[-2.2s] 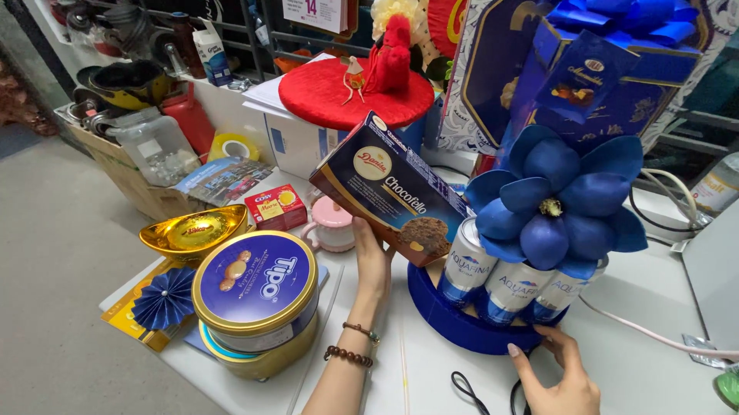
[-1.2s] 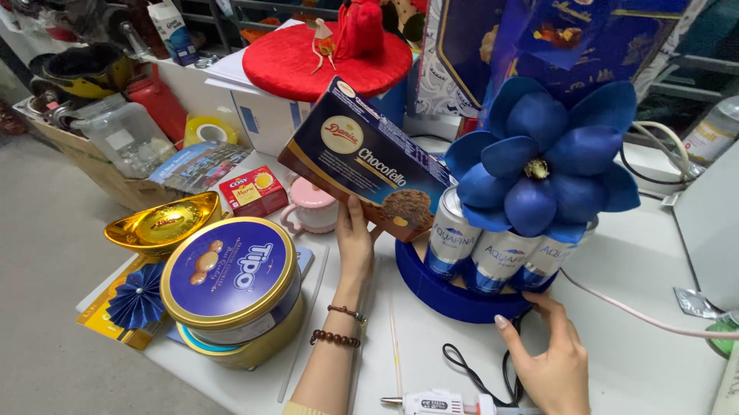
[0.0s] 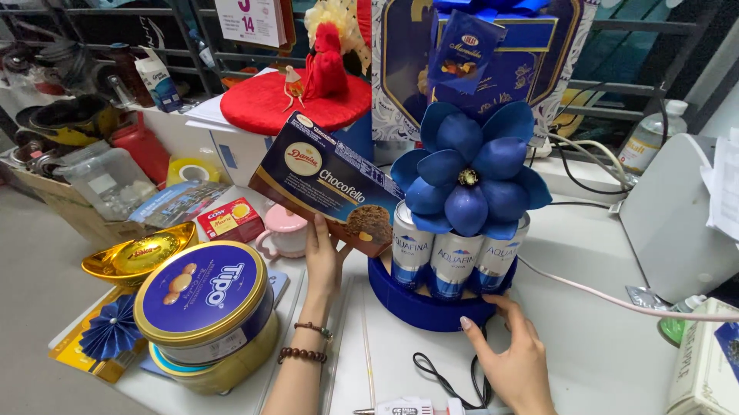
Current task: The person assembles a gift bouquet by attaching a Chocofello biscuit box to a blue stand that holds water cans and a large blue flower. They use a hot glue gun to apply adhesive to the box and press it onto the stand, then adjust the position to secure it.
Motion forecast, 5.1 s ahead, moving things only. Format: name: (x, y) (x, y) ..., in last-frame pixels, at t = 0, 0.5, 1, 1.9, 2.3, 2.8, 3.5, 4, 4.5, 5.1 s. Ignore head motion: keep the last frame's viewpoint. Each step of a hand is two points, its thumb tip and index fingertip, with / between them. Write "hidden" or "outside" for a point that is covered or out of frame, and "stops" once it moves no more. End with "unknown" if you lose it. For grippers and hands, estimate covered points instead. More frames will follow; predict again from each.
right hand: (466, 324)/(485, 299) (469, 320)/(487, 299) (498, 300)/(508, 291) (551, 166)/(535, 175) (546, 162)/(537, 169) (570, 179)/(558, 160) (530, 364)/(505, 387) (554, 332)/(544, 326) (623, 302)/(539, 282) (529, 356)/(526, 318)

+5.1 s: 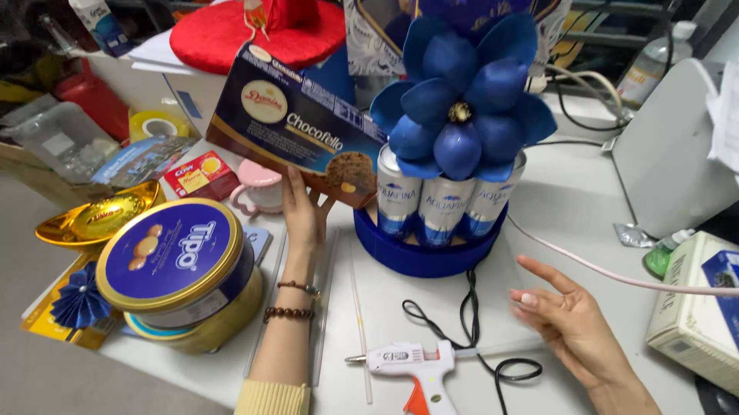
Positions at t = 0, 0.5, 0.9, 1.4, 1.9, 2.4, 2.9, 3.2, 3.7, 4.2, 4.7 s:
left hand: (290, 172)/(291, 155) (290, 174)/(295, 158) (291, 174)/(295, 158) (288, 171)/(296, 161) (289, 170)/(303, 160) (292, 176)/(306, 164) (293, 175)/(307, 162) (295, 174)/(309, 165) (310, 172)/(306, 162) (344, 182)/(303, 159) (341, 184)/(304, 163)
right hand: (522, 298)/(519, 261) (546, 280)/(521, 282) (530, 287)/(508, 283) (483, 277)/(488, 236) (472, 284)/(489, 233) (470, 289)/(492, 232) (465, 292)/(491, 231) (465, 291)/(492, 232) (481, 275)/(499, 245) (339, 202)/(337, 180) (334, 186)/(335, 184)

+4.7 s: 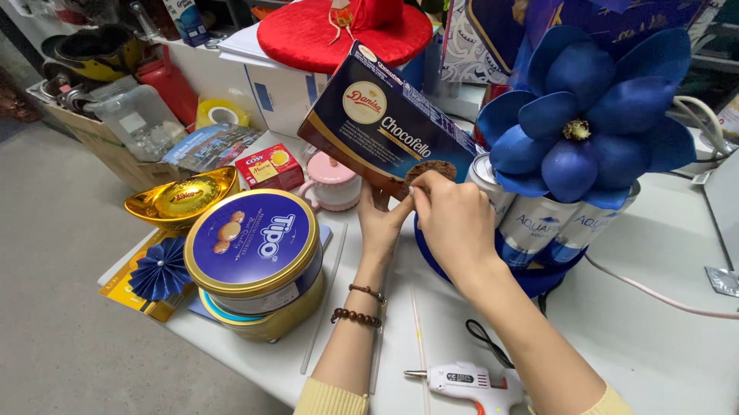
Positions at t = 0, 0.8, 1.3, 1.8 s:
right hand: (420, 191)/(420, 188) (487, 283)/(485, 291) (637, 225)/(675, 190) (682, 187)/(672, 162)

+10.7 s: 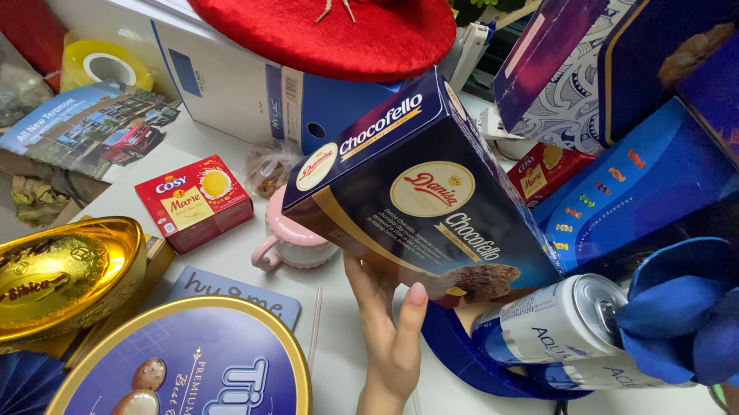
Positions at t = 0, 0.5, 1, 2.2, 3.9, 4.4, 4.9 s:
Chocofello biscuit box: (421, 196) (421, 190) (452, 224) (413, 210) stops
round blue and gold Tipo cookie tin: (185, 378) (185, 378) (185, 378) (185, 378) (131, 414) (141, 401) outside
left hand: (416, 287)/(355, 229) (411, 285)/(328, 227) (442, 319)/(348, 250) outside outside outside outside

